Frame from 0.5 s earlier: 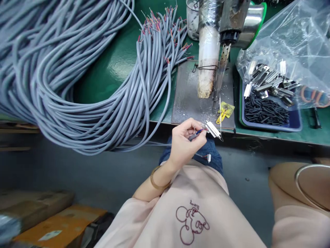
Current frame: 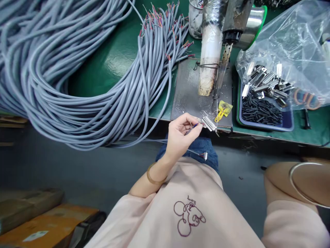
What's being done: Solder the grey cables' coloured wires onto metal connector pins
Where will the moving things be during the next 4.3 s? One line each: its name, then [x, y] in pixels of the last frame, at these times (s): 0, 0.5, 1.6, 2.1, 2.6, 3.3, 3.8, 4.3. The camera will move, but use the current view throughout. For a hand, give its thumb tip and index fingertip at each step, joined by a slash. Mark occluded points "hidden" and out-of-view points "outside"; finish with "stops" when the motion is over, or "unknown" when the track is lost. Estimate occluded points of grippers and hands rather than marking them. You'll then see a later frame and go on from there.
grey cable with coloured wires: [193, 127] [197, 131] [204, 131] [205, 131] [203, 139] [206, 141] [200, 137] [194, 126]
metal pin connector: [209, 123] [213, 130] [214, 126] [214, 128] [215, 138] [214, 131] [213, 127] [215, 128]
left hand: [205, 126]/[198, 129] [208, 126]/[203, 132] [214, 133]/[213, 133] [211, 130]/[211, 133] [214, 140]/[213, 139] [209, 139]/[215, 139] [211, 138]/[215, 135] [206, 126]/[203, 128]

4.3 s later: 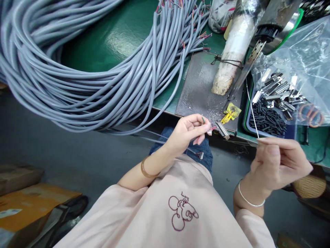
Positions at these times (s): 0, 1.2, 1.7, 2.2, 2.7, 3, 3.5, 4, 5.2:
grey cable with coloured wires: [200, 124] [207, 122] [207, 121] [207, 119] [207, 120] [207, 120] [207, 120] [207, 118] [192, 89]
metal pin connector: [222, 130] [221, 119] [223, 113] [225, 113] [223, 115] [221, 114] [222, 113] [223, 111] [204, 95]
thin silver solder wire: [251, 107] [251, 107] [251, 107] hidden hidden hidden hidden hidden [246, 70]
left hand: [214, 126]/[208, 128] [220, 122]/[212, 125] [219, 117]/[215, 119] [220, 116]/[214, 119] [218, 119]/[213, 120] [220, 118]/[214, 121] [219, 116]/[212, 119] [219, 115]/[212, 118] [208, 89]/[208, 90]
right hand: [262, 141]/[258, 138] [225, 129]/[226, 132] [227, 124]/[228, 128] [227, 123]/[229, 125] [225, 125]/[227, 129] [225, 124]/[227, 127] [226, 122]/[227, 126] [224, 124]/[226, 127] [241, 77]/[242, 75]

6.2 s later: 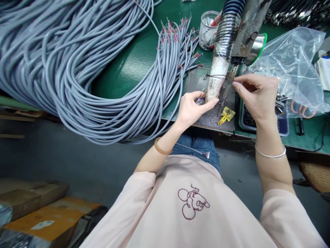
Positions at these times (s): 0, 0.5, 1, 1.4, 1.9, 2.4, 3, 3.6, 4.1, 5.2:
grey cable with coloured wires: [198, 101] [199, 100] [188, 106] [211, 131] [211, 132] [211, 130] [212, 133] [207, 125] [207, 123] [208, 120]
metal pin connector: [203, 96] [200, 98] [197, 100] [224, 133] [220, 137] [219, 135] [223, 127] [218, 124] [216, 119] [218, 115]
thin silver solder wire: [230, 80] [234, 92] [236, 97] [229, 101] stops
left hand: [218, 100]/[210, 103] [216, 97]/[210, 99] [194, 100]/[193, 101] [218, 130]/[215, 130] [221, 134]/[214, 133] [220, 131]/[213, 133] [221, 135]/[216, 134] [217, 126]/[209, 126] [215, 123]/[209, 124] [217, 119]/[210, 119]
right hand: [233, 82]/[231, 82] [246, 99]/[241, 101] [250, 108]/[246, 105] [232, 131]/[230, 121] [222, 131]/[221, 124] [227, 131]/[227, 125] [223, 131]/[222, 122] [233, 129]/[236, 127] [221, 129]/[221, 131] [222, 123]/[223, 125]

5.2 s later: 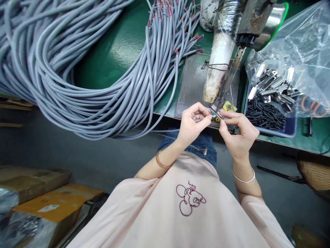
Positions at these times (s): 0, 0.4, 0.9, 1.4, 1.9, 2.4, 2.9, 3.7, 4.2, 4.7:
grey cable with coloured wires: [205, 117] [206, 117] [205, 119] [202, 122] [204, 125] [202, 123] [201, 120] [201, 122] [204, 130] [205, 128]
metal pin connector: [216, 112] [217, 112] [215, 115] [215, 114] [216, 119] [214, 117] [215, 111] [216, 115] [215, 125] [215, 122]
left hand: [215, 117]/[207, 117] [215, 116]/[208, 116] [215, 118]/[208, 117] [215, 120]/[211, 121] [219, 124]/[214, 124] [214, 122]/[209, 122] [214, 116]/[210, 117] [213, 121]/[210, 118] [204, 135]/[203, 134] [212, 133]/[208, 130]
right hand: [221, 122]/[221, 124] [221, 122]/[220, 123] [219, 124]/[219, 126] [219, 123]/[221, 126] [220, 125]/[222, 128] [219, 127]/[220, 127] [220, 122]/[220, 125] [219, 125]/[218, 127] [220, 133]/[222, 135] [221, 129]/[222, 131]

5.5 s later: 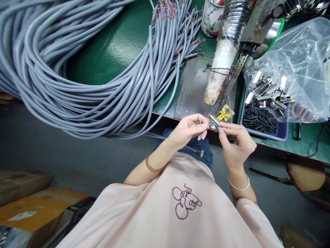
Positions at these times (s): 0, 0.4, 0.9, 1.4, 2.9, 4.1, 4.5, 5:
grey cable with coloured wires: [204, 127] [198, 133] [201, 125] [201, 122] [201, 121] [206, 136] [207, 155] [207, 134]
metal pin connector: [214, 121] [210, 125] [213, 119] [214, 114] [213, 112] [220, 135] [225, 158] [218, 132]
left hand: [211, 126]/[206, 128] [199, 132]/[197, 134] [213, 125]/[206, 126] [213, 118]/[208, 120] [210, 120]/[211, 123] [215, 137]/[214, 134] [217, 162]/[221, 164] [214, 137]/[214, 134]
right hand: [219, 129]/[220, 131] [215, 135]/[216, 137] [216, 129]/[217, 130] [218, 123]/[218, 125] [218, 121]/[218, 123] [220, 134]/[224, 136] [267, 129]/[272, 130] [253, 117]/[256, 117]

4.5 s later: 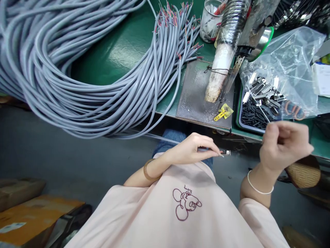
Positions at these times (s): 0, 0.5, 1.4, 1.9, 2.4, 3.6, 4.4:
grey cable with coloured wires: [209, 150] [208, 130] [206, 132] [205, 136] [204, 139] [201, 124] [206, 116]
metal pin connector: [227, 152] [219, 128] [222, 129] [219, 130] [220, 130] [211, 120] [215, 111]
small black sleeve: hidden [251, 113] [225, 128] [217, 133] [213, 134] hidden hidden
left hand: [219, 156]/[223, 158] [216, 132]/[215, 131] [217, 131]/[219, 133] [213, 136]/[215, 134] [215, 141]/[212, 133] [212, 125]/[205, 128] [215, 116]/[210, 119]
right hand: [264, 124]/[268, 125] [250, 114]/[253, 115] [230, 132]/[228, 128] [224, 137]/[222, 135] [223, 134]/[222, 124] [240, 127]/[243, 122] [219, 121]/[221, 121]

